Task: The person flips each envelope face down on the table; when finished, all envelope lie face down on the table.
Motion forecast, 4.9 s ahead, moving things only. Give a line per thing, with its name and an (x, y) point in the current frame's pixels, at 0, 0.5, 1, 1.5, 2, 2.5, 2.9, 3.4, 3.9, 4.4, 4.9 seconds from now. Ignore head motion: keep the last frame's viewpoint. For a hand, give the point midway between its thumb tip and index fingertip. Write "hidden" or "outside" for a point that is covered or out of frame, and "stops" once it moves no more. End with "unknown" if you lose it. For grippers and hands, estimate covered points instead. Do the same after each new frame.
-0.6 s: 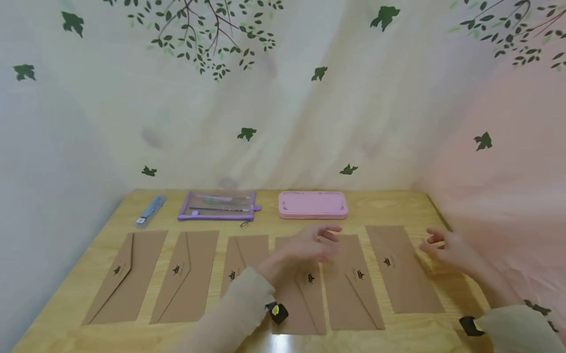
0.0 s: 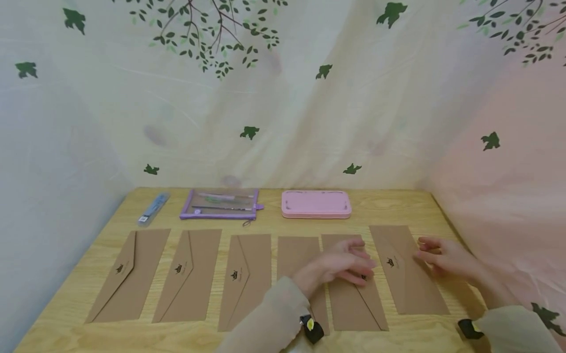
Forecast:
left hand: (371, 253) (377, 255) (381, 257) (380, 254) (382, 253) (384, 254) stops

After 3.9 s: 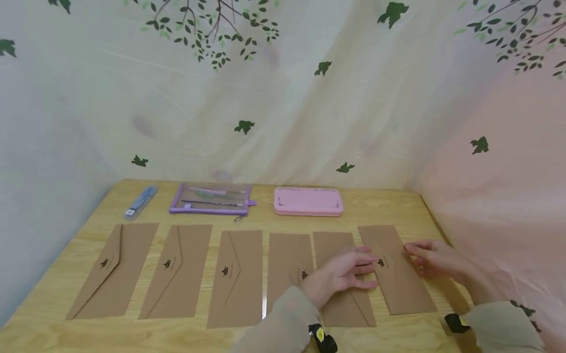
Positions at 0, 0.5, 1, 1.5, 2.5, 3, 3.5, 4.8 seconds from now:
right hand: (407, 248) (407, 248) (403, 247) (402, 247) (398, 244) (394, 246) (392, 245) (408, 241)

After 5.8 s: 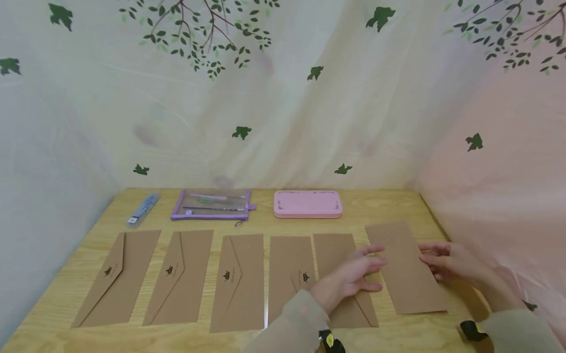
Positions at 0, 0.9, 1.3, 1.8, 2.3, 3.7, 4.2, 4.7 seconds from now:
left hand: (387, 254) (387, 254) (389, 256) (388, 255) (379, 244) (323, 245) (325, 249) (322, 249)
right hand: (417, 255) (416, 255) (417, 255) (415, 255) (405, 241) (361, 250) stops

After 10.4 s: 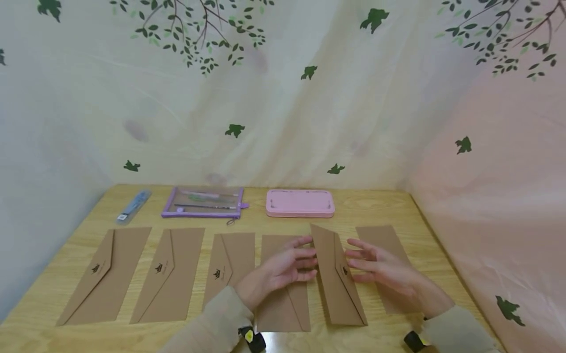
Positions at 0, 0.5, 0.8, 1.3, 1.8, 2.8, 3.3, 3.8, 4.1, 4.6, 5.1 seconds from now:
left hand: (316, 245) (318, 246) (320, 247) (324, 248) (329, 251) (330, 251) (330, 253) (328, 254) stops
right hand: (352, 250) (349, 251) (345, 253) (337, 254) (333, 253) (337, 249) (340, 249) (345, 250) stops

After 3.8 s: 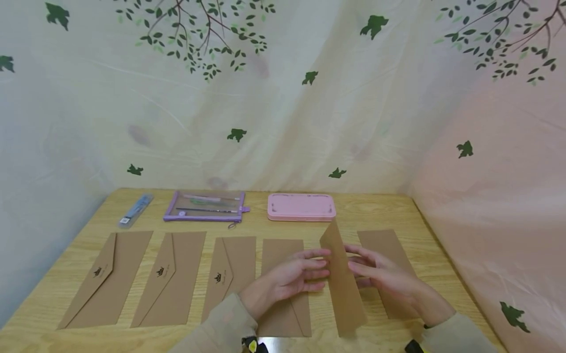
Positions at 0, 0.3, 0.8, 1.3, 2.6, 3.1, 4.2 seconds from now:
left hand: (329, 258) (328, 259) (327, 260) (326, 260) (313, 260) (316, 259) (297, 245)
right hand: (346, 254) (348, 255) (348, 256) (348, 255) (356, 259) (361, 263) (354, 247)

